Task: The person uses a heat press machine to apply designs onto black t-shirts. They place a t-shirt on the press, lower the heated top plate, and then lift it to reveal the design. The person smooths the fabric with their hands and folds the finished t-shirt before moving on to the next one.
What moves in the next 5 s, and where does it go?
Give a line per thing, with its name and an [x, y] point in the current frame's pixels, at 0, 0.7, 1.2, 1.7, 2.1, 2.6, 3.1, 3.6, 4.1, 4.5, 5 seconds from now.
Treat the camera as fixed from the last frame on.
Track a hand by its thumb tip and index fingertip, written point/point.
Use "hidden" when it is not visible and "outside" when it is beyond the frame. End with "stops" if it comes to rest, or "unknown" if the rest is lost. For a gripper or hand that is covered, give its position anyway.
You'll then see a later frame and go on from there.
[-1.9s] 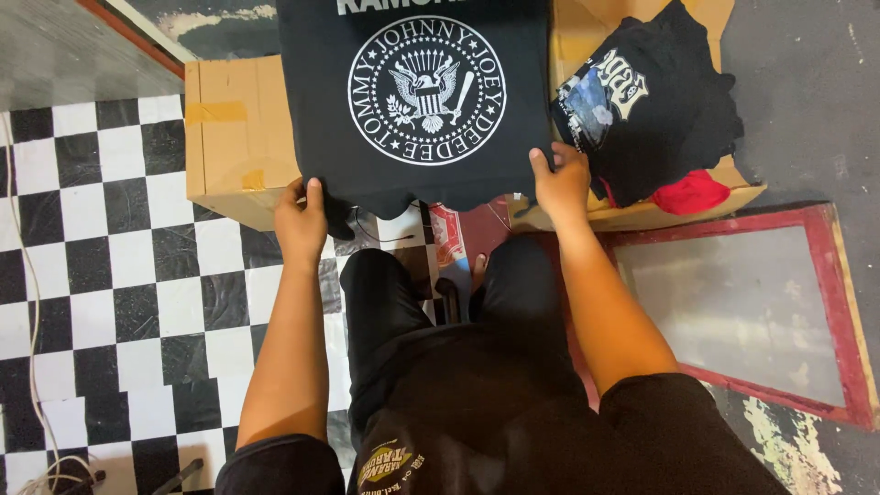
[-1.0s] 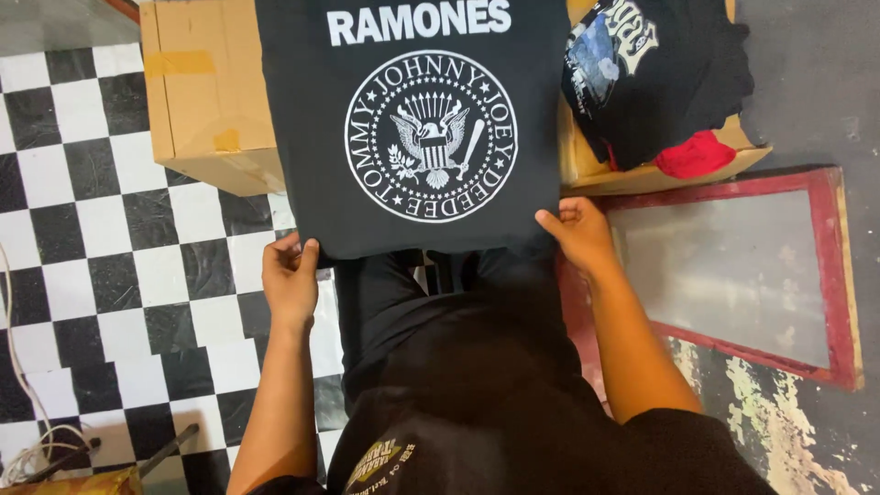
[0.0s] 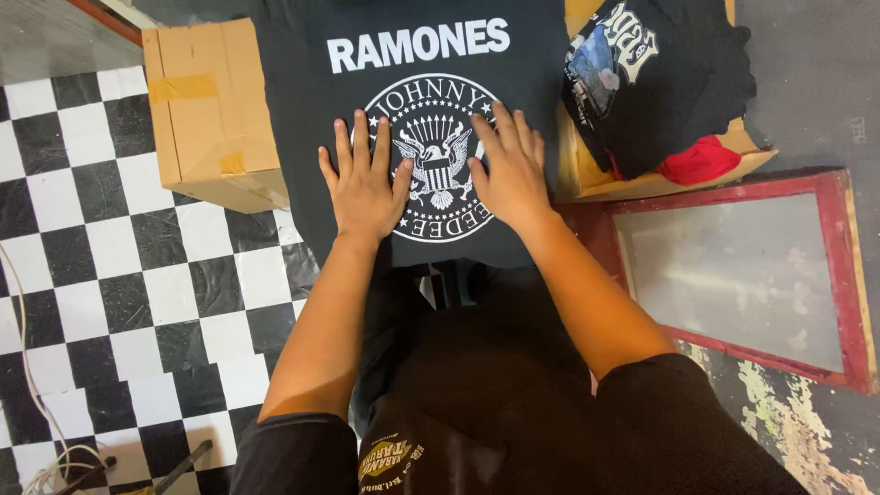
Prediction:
left hand: [408, 161]/[382, 120] [409, 162]/[402, 131] [409, 163]/[397, 137] [411, 167]/[407, 139] [428, 196]/[430, 162] [390, 191]/[373, 154] [368, 185]/[337, 152] [403, 197]/[383, 156] [394, 205]/[357, 160] [358, 193]/[340, 163] [358, 189]/[342, 164]
right hand: [473, 162]/[478, 119] [471, 162]/[458, 136] [472, 161]/[456, 135] [478, 160]/[449, 145] [475, 162]/[447, 147] [425, 181]/[415, 138] [467, 170]/[479, 123] [470, 183]/[480, 136] stops

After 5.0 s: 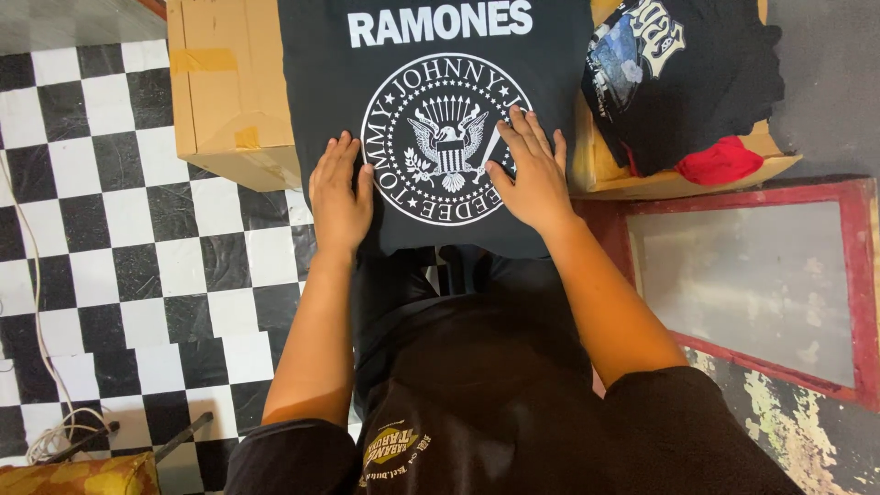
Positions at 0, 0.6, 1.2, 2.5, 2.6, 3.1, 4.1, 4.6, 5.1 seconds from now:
black Ramones t-shirt: [443, 124] [443, 124] [440, 80] outside outside hidden hidden hidden hidden
left hand: [369, 168]/[354, 142] [338, 202]/[295, 171] [347, 236]/[301, 191] [360, 156]/[290, 104] [372, 139]/[320, 93] [429, 114]/[409, 74] unknown
right hand: [490, 167]/[500, 125] [524, 172]/[556, 135] [548, 225]/[572, 169] [547, 136]/[581, 74] [533, 128]/[573, 62] [455, 117]/[464, 75] outside unknown

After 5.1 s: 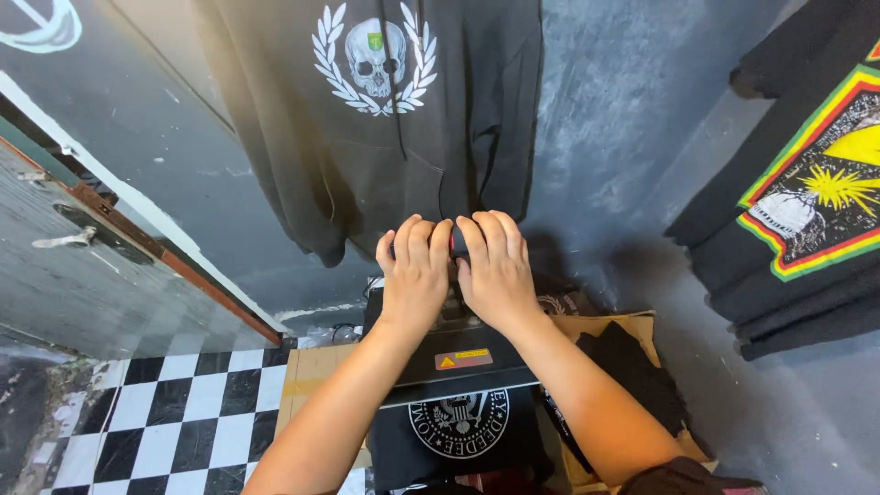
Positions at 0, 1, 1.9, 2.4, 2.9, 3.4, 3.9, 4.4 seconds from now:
black heat press top plate with lever handle: [454, 337] [442, 350] [444, 367] stops
left hand: [444, 254]/[445, 220] [427, 443]/[442, 415] [439, 453]/[443, 449] [436, 452]/[445, 447] [436, 461]/[444, 445] [438, 465]/[444, 444] [440, 456]/[445, 443] [451, 453]/[448, 437]
right hand: [462, 261]/[462, 215] [482, 432]/[463, 415] [467, 452]/[462, 442] [469, 453]/[462, 441] [468, 450]/[463, 441] [470, 451]/[464, 443] [467, 454]/[459, 444] [471, 455]/[463, 430]

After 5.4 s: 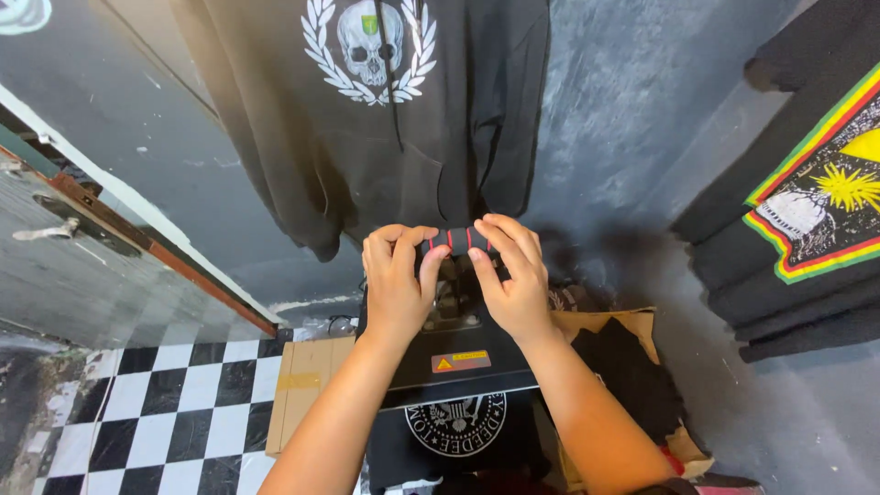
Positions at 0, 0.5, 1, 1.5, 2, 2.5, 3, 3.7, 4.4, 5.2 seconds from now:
black Ramones t-shirt: [454, 422] [454, 422] [454, 422] outside outside outside outside outside outside outside
black heat press top plate with lever handle: [451, 333] [436, 317] [436, 317] [436, 317] hidden hidden hidden hidden hidden hidden
left hand: [445, 252]/[429, 233] [398, 365]/[380, 336] [405, 425]/[394, 408] [345, 449]/[328, 440] [342, 444]/[334, 446] outside [324, 465]/[338, 467] [325, 494]/[328, 490] [337, 457]/[332, 459] [333, 493]/[327, 462]
right hand: [474, 251]/[480, 224] [491, 356]/[492, 335] [439, 431]/[439, 405] [494, 435]/[514, 420] [500, 428]/[514, 424] outside/[516, 492] [516, 454]/[504, 454] [520, 477]/[522, 475] [522, 453]/[517, 453] [540, 486]/[553, 450]

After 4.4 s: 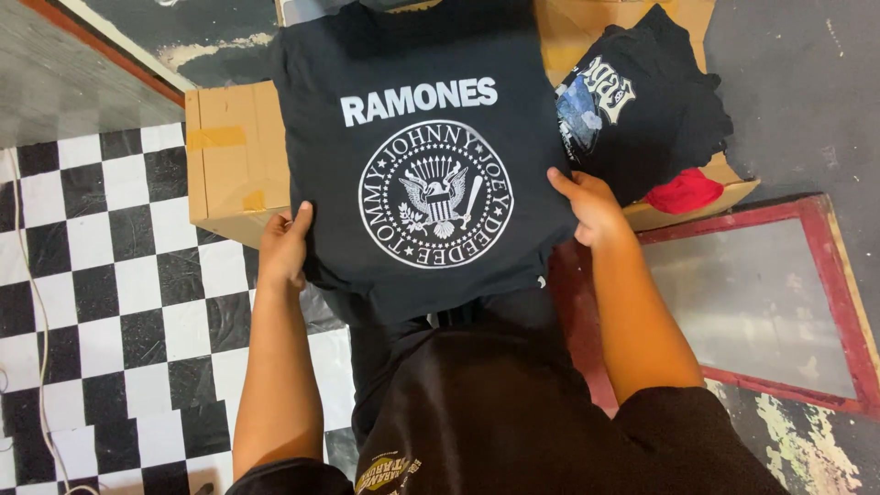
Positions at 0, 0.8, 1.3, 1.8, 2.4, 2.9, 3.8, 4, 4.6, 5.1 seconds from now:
black Ramones t-shirt: [432, 173] [452, 192] [448, 187] [445, 188] [424, 227] [420, 205] [405, 208] [400, 222] [405, 247] [421, 242]
left hand: [307, 203]/[306, 211] [300, 230]/[284, 196] [291, 223]/[274, 199] [286, 228]/[275, 214] [233, 211]/[189, 172] [247, 218]/[222, 183] [217, 198]/[203, 214] [266, 207]/[256, 216] [413, 187]/[428, 180] [391, 181]/[391, 159]
right hand: [555, 171]/[547, 176] [589, 184]/[609, 135] [594, 185]/[599, 160] [600, 180]/[611, 162] [625, 152]/[641, 104] [619, 156]/[641, 120] [619, 142]/[628, 137] [580, 158]/[592, 147] [435, 201]/[434, 163] [487, 190]/[479, 179]

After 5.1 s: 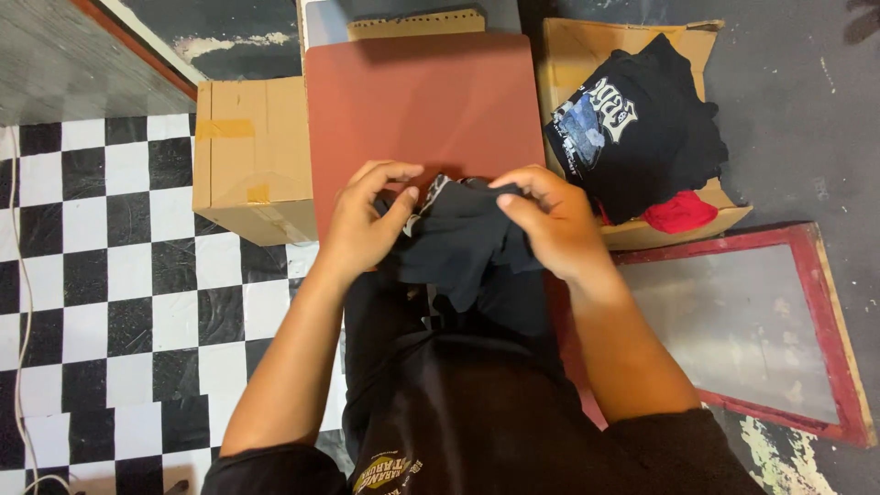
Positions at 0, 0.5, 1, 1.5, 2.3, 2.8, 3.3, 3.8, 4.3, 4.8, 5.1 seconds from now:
black Ramones t-shirt: [459, 239] [517, 271] [516, 264] [502, 218] [510, 251] [523, 261] [380, 257] [223, 317] [204, 209] [214, 129] [214, 129]
left hand: [410, 187]/[412, 166] [460, 217]/[487, 207] [440, 278]/[440, 254] [391, 255]/[388, 227] [450, 193]/[465, 165] [432, 253]/[438, 234] [258, 300]/[232, 298] [94, 361]/[78, 338] [82, 191]/[71, 180] [151, 214]/[130, 195] [273, 233]/[267, 223]
right hand: [502, 201]/[495, 191] [608, 231]/[585, 228] [609, 207]/[590, 204] [600, 160]/[590, 152] [597, 217]/[578, 214] [623, 202]/[605, 196] [478, 191]/[473, 185] [321, 262]/[315, 254] [284, 162]/[279, 156] [293, 207]/[285, 205] [399, 195]/[393, 189]

